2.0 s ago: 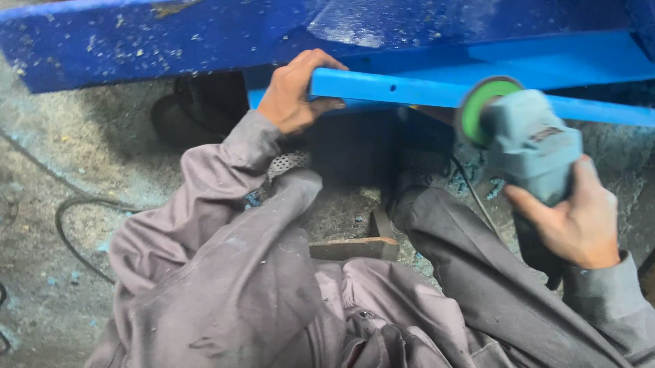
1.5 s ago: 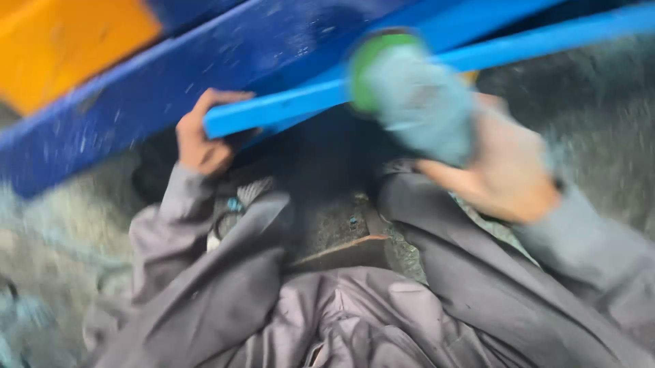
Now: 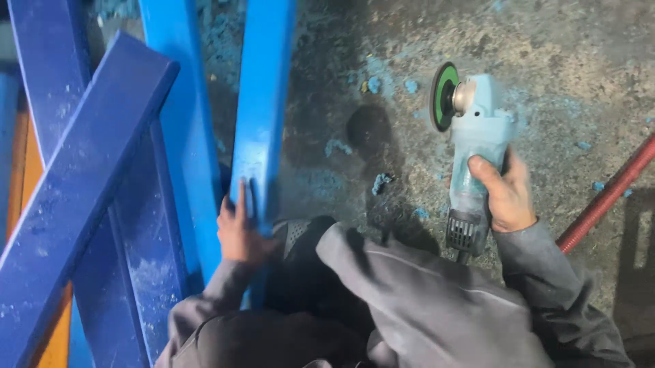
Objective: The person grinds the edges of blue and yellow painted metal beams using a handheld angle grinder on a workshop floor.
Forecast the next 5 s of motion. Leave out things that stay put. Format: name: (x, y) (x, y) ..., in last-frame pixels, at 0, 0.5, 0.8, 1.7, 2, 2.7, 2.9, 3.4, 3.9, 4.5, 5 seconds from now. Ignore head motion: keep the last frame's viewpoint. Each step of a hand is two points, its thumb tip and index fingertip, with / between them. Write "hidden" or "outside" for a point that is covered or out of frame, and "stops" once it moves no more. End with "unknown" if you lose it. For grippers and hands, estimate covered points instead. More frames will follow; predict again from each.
angle grinder with green disc: (477, 153) (610, 163) outside (406, 66) (392, 75) (333, 78) (328, 99) (342, 114) (241, 150) (242, 135) (228, 142)
light blue beam: (261, 112) outside (294, 21) stops
dark blue beam: (82, 189) (82, 189) (82, 189) (63, 189) (57, 189) (208, 267) (219, 275) (212, 273) (196, 303) (221, 309) (221, 310)
left hand: (277, 234)/(234, 182) (303, 152)/(309, 51) (443, 2)/outside unknown
right hand: (475, 163)/(475, 139) (621, 172)/(593, 155) outside/(632, 145) (400, 91)/(404, 66) (388, 93)/(394, 65) (331, 114)/(339, 76) (324, 127)/(332, 86) (351, 141)/(335, 93) (274, 180)/(229, 138) (258, 158)/(234, 130) (241, 159)/(218, 137)

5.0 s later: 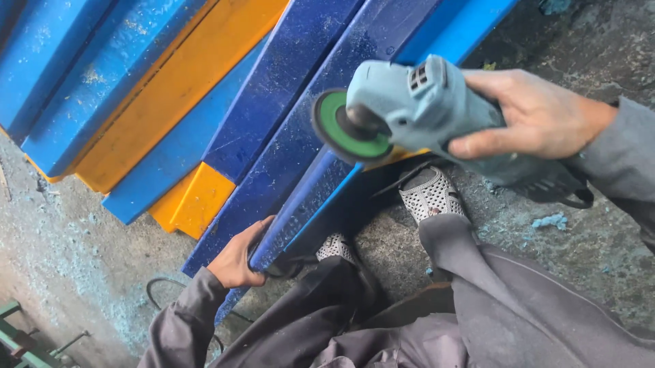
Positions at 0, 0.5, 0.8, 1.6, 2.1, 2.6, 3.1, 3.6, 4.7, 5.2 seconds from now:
angle grinder with green disc: (445, 118) (454, 123) (485, 102) (554, 125) (497, 124) (346, 151) (393, 91) (456, 15) (409, 28) (436, 18)
dark blue beam: (287, 223) (284, 225) (287, 213) (300, 200) (304, 175) (301, 177) (311, 170) (310, 170) (317, 146) (317, 137)
left hand: (263, 278)/(274, 216) (264, 276)/(279, 216) (265, 273)/(277, 216) (294, 234)/(283, 188) (306, 177)/(299, 156) (313, 163)/(307, 157) (317, 163)/(310, 154) (315, 161)/(310, 152) (323, 160)/(309, 148) (323, 154)/(308, 142)
right hand: (454, 149)/(429, 99) (468, 159)/(437, 101) (483, 134)/(473, 86) (547, 155)/(546, 110) (476, 170)/(508, 117) (372, 182)/(361, 116) (402, 143)/(411, 75) (447, 85)/(489, 12) (429, 87)/(452, 7) (446, 58)/outside

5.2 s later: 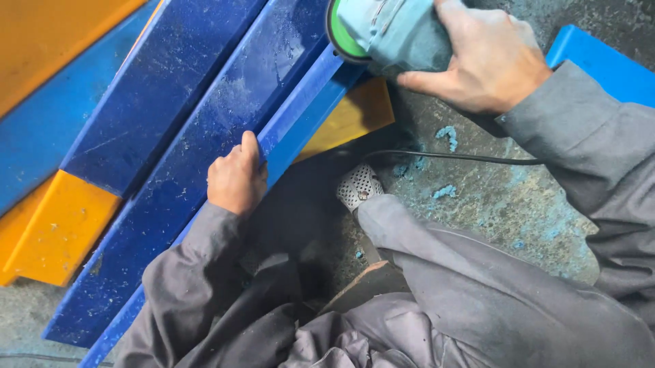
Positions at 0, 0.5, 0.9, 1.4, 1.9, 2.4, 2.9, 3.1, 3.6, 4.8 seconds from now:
angle grinder with green disc: (409, 36) (476, 33) outside (442, 19) (241, 202) outside (274, 164) (277, 176) outside (200, 249)
dark blue beam: (261, 143) (266, 150) (276, 136) (251, 181) (230, 193) (247, 166) (244, 181) (240, 188) (264, 161) (254, 154)
left hand: (266, 162)/(252, 147) (266, 162)/(255, 146) (277, 162)/(265, 134) (204, 268)/(186, 256) (198, 239)/(184, 231) (209, 244)/(196, 233) (207, 237)/(195, 231) (209, 240)/(197, 233) (228, 229)/(217, 221) (215, 225)/(190, 215)
right hand: (416, 71)/(447, 5) (465, 62)/(493, 15) (490, 47)/outside (443, 59)/(470, 3) (266, 230)/(242, 173) (444, 6)/outside (294, 191)/(289, 137) (305, 209)/(287, 152) outside (229, 271)/(189, 224)

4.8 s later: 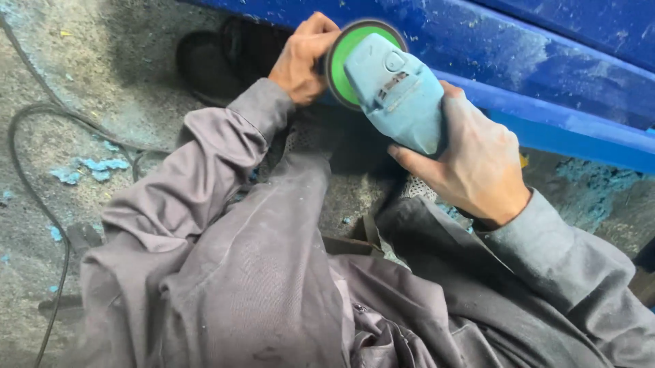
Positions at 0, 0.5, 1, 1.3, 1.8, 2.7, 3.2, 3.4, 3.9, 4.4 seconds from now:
angle grinder with green disc: (407, 104) (643, 170) (525, 124) (416, 105) outside (501, 124) (649, 229) (644, 254) (639, 279) (612, 278)
dark blue beam: (522, 107) (568, 101) (572, 101) (522, 91) (565, 100) (553, 113) (593, 123) (583, 117) (509, 92) outside
left hand: (347, 75)/(355, 40) (361, 79)/(372, 38) (357, 79)/(366, 39) (352, 83)/(358, 43) (356, 81)/(367, 44) (356, 84)/(367, 40) (396, 94)/(408, 54) (471, 120)/(499, 80) (442, 109)/(485, 65) (638, 134)/outside
right hand: (401, 152)/(445, 81) (612, 187)/outside (503, 160)/(560, 126) (417, 151)/(460, 84) (621, 199)/outside (472, 170)/(522, 129) (622, 231)/(650, 237) (645, 265)/(651, 252) (646, 292)/(613, 269) (626, 288)/(595, 267)

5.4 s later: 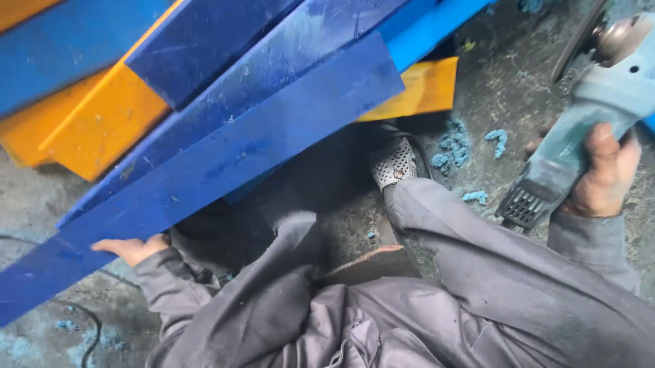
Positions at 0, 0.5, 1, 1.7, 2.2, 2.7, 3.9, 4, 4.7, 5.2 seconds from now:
angle grinder with green disc: (588, 118) (595, 113) (588, 111) (415, 77) (641, 24) (407, 58) hidden hidden outside (414, 24)
dark blue beam: (210, 164) (244, 120) (283, 137) (306, 97) (306, 102) (312, 86) (323, 80) (322, 86) (304, 101) (299, 94)
left hand: (146, 212)/(111, 211) (225, 186)/(177, 135) (242, 188)/(232, 165) (280, 126)/(275, 112) (285, 135)/(274, 120) (287, 117)/(281, 102) (295, 127)/(283, 111) (295, 128)/(284, 111) (216, 222)/(200, 206) (205, 213)/(189, 194)
right hand: (607, 135)/(589, 116) (609, 134)/(586, 108) (580, 132)/(567, 106) (422, 129)/(466, 55) (586, 0)/outside (427, 106)/(462, 24) unknown

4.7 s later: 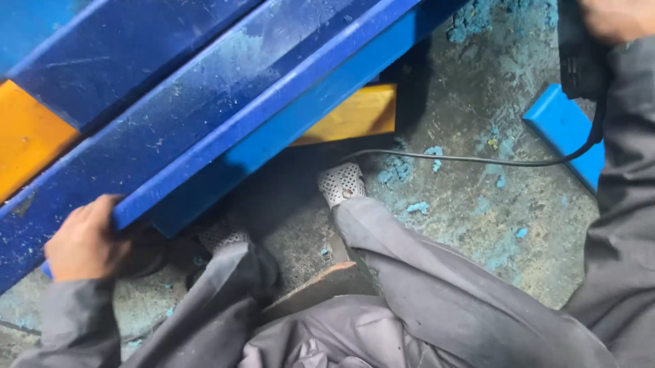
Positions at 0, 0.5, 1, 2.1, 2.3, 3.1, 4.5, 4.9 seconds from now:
angle grinder with green disc: (583, 46) (395, 62) (260, 128) (274, 123) (298, 109) (427, 50) (264, 138) (410, 98)
dark blue beam: (271, 107) (268, 99) (292, 82) (303, 79) (299, 74) (295, 80) (358, 52) (359, 60)
left hand: (150, 221)/(132, 201) (136, 208)/(121, 185) (152, 188)/(135, 166) (165, 180)/(145, 163) (163, 185)/(144, 166) (158, 191)/(143, 171) (244, 130)/(226, 106) (250, 133)/(233, 109)
right hand: (558, 23)/(569, 0) (386, 96)/(422, 47) (285, 167)/(284, 101) (299, 159)/(303, 91) (323, 153)/(326, 87) (424, 91)/(468, 39) (287, 176)/(283, 110) (396, 131)/(433, 96)

